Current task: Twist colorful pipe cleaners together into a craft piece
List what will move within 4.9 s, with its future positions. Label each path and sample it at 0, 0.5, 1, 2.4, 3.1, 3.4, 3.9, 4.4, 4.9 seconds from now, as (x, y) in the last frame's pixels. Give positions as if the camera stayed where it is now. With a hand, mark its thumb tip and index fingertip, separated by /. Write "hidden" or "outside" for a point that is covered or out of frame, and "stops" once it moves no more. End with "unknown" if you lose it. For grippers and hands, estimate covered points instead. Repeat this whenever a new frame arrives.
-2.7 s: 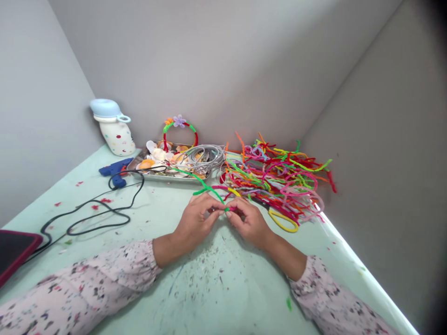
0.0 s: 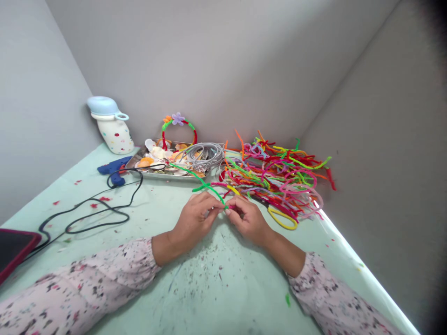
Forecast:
long green pipe cleaner: (201, 181) (200, 180) (197, 180) (194, 184) stops

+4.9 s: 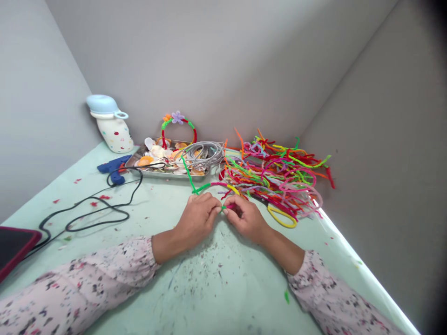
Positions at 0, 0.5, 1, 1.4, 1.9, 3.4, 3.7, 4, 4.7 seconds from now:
long green pipe cleaner: (193, 185) (192, 185) (193, 184) (192, 184) (176, 215) (178, 237) (174, 206) (178, 256) (180, 254)
left hand: (220, 207)/(222, 212) (221, 208)/(223, 212) (221, 208)/(221, 213) (221, 207)/(224, 211) (220, 207)/(222, 213) (221, 210)/(228, 208) (222, 203)/(225, 209) (228, 212)/(228, 210) (226, 210)/(223, 213)
right hand: (226, 212)/(225, 209) (225, 211)/(225, 209) (226, 211)/(223, 208) (226, 210)/(223, 208) (226, 210)/(223, 209) (234, 201)/(231, 203) (235, 202)/(231, 203) (230, 207)/(229, 209) (229, 206)/(226, 207)

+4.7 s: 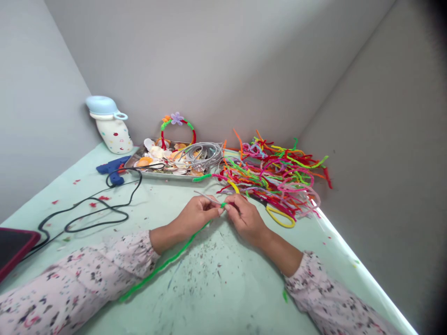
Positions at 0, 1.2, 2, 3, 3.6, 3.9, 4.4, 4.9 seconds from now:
long green pipe cleaner: (179, 254) (165, 264) (185, 255) (178, 247) (184, 185) (178, 185) (182, 180) (193, 181)
hoop wrapped in green, pink and yellow pipe cleaners: (221, 177) (221, 176) (217, 184) stops
left hand: (225, 210)/(222, 213) (216, 203)/(220, 203) (221, 207)/(223, 206) (222, 207)/(219, 209) (221, 208)/(220, 209) (220, 208)/(219, 208) (220, 207)/(218, 210) (220, 207)/(216, 211)

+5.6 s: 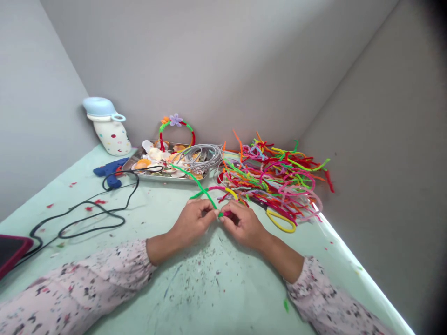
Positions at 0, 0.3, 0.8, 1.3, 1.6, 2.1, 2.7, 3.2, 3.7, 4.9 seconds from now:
left hand: (219, 210)/(211, 220) (218, 212)/(211, 221) (218, 212)/(212, 221) (218, 210)/(211, 219) (214, 209)/(214, 214) (218, 213)/(219, 211) (219, 212)/(222, 209) stops

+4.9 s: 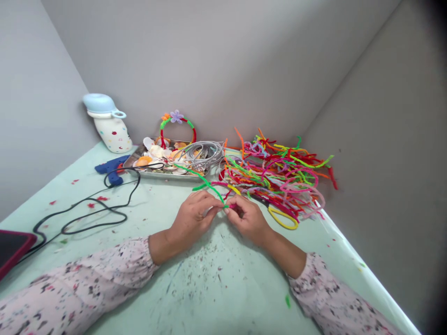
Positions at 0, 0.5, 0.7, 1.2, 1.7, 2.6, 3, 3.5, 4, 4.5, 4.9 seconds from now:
long green pipe cleaner: (203, 178) (203, 179) (200, 181) (199, 181) (195, 184) (191, 185) (191, 187) (190, 188) (176, 207) stops
left hand: (219, 208)/(224, 206) (218, 208)/(225, 206) (219, 208)/(224, 207) (220, 208)/(223, 207) (219, 208)/(223, 208) (218, 209)/(222, 210) (219, 211)/(220, 214) stops

